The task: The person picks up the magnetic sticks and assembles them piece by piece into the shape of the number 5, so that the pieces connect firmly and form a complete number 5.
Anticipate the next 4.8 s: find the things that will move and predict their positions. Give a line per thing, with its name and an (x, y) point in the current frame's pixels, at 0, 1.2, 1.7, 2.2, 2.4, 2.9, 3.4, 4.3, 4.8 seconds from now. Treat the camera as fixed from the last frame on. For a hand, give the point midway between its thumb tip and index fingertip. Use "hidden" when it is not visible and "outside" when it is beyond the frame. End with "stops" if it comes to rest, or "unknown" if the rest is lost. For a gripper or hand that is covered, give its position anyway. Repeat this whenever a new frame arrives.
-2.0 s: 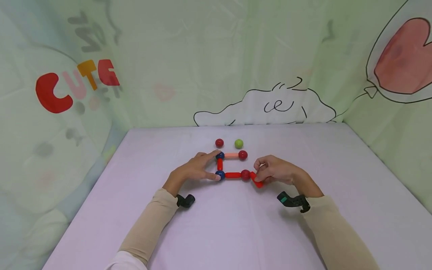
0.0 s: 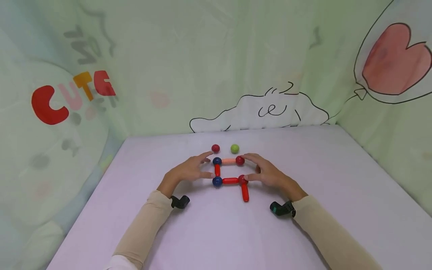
green ball: (235, 149) (235, 149) (232, 149) (231, 144) (230, 143) (229, 146) (228, 160) (229, 188) (239, 204)
left hand: (225, 163) (247, 146) (244, 150) (244, 145) (243, 144) (243, 147) (240, 159) (241, 189) (247, 205)

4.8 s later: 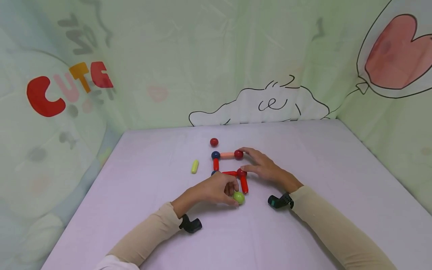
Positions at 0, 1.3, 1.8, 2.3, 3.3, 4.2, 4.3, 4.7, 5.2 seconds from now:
green ball: (238, 198) (247, 199) stops
left hand: (246, 199) (239, 192) (236, 185) (219, 164) (219, 147) (215, 151) (213, 153) (205, 165) (207, 172)

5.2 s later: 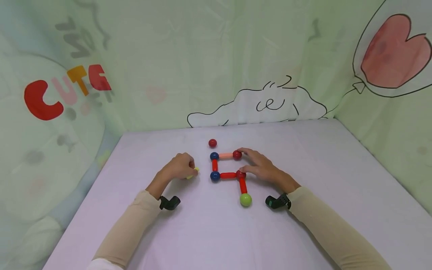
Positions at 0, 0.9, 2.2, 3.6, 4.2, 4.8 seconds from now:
light green magnetic stick: (193, 173) (219, 191) (233, 201) stops
left hand: (205, 173) (230, 193) (244, 203) (233, 170) (226, 154) (221, 143)

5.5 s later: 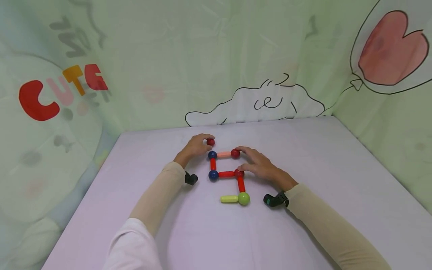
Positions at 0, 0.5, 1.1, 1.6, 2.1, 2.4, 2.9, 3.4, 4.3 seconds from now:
red ball: (211, 142) (203, 144) (199, 151) (198, 160) (201, 172) (204, 180) (209, 190) (211, 195) (216, 196)
left hand: (223, 142) (218, 147) (213, 154) (213, 162) (216, 174) (220, 181) (225, 193) (228, 199) (233, 201)

